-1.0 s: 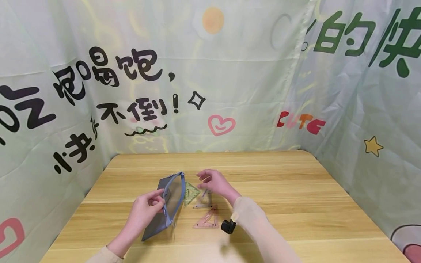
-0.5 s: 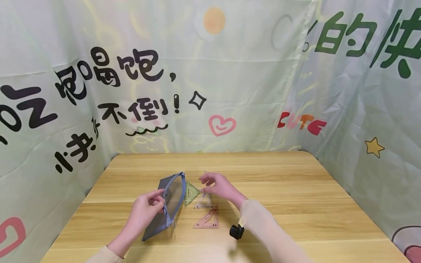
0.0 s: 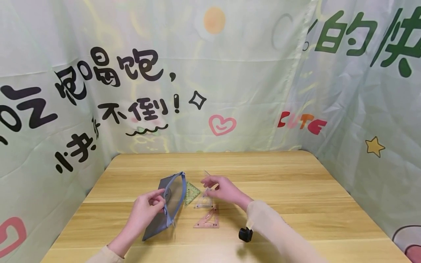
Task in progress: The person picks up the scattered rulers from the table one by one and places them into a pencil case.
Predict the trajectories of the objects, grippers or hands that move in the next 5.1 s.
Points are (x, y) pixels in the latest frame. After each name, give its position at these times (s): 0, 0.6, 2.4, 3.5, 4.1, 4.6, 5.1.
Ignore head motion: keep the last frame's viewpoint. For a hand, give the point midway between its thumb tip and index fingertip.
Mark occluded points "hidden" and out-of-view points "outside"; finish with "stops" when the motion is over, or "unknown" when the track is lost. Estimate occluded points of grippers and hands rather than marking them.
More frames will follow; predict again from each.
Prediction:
right hand: (205, 189) (208, 201) (215, 219) (217, 217) stops

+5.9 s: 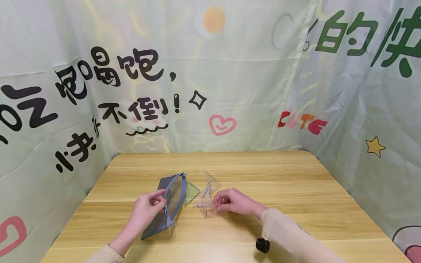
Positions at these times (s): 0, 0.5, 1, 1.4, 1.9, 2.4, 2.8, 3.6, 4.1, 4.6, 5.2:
pink triangle ruler: (210, 207) (209, 200) (206, 195) (203, 191) (199, 188) (194, 188) (189, 188) (181, 190) (176, 191) (174, 191) (174, 193)
right hand: (218, 209) (217, 202) (214, 197) (209, 193) (204, 190) (200, 189) (196, 190) (189, 190) (185, 188) (182, 190) (185, 188)

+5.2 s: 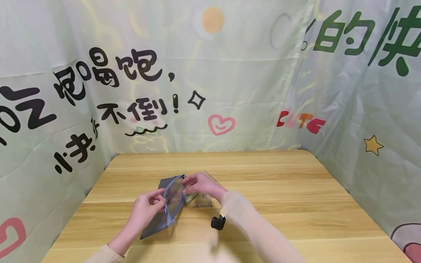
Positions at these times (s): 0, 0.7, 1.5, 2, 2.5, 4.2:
right hand: (185, 188) (189, 186) (196, 183) (201, 181) (204, 181) (205, 191)

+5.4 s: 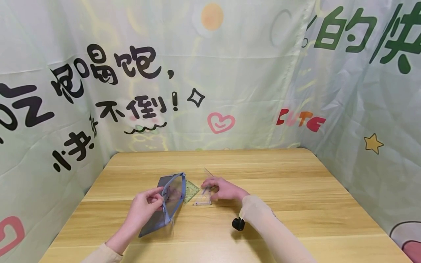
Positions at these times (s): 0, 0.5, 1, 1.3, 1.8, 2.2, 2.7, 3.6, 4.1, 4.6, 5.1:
pale purple triangle ruler: (205, 198) (205, 197) (206, 197) (206, 196) (206, 196) (207, 195) (207, 193) (209, 192) (209, 191) stops
clear triangle ruler: (209, 175) (212, 175) (215, 173) (215, 173) (216, 172) (219, 172) stops
right hand: (208, 195) (209, 195) (210, 196) (211, 196) (212, 195) (214, 193) (215, 193) (218, 193) stops

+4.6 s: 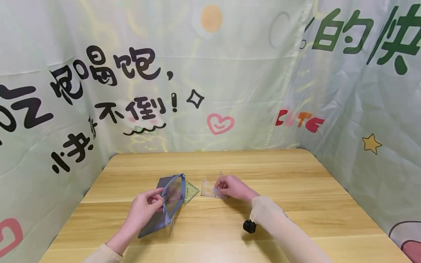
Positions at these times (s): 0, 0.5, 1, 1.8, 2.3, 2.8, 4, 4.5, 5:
pale purple triangle ruler: (209, 190) (209, 189) (209, 188) (205, 187) (202, 188) (199, 188) (188, 190) (183, 191) (180, 190)
right hand: (220, 192) (220, 191) (218, 190) (214, 189) (210, 189) (207, 190) (197, 191) (194, 192) (192, 191)

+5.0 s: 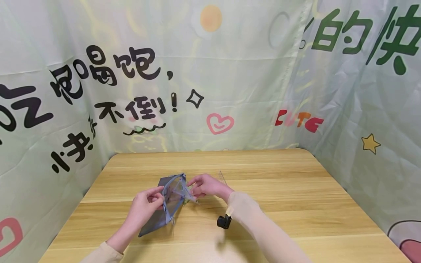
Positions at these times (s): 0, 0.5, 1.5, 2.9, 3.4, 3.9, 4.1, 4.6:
pale purple triangle ruler: (180, 190) (177, 190) (173, 189) (172, 191) (171, 192) hidden hidden hidden
right hand: (192, 191) (188, 190) (181, 189) (180, 188) (184, 184) (189, 181) (192, 179) (196, 177)

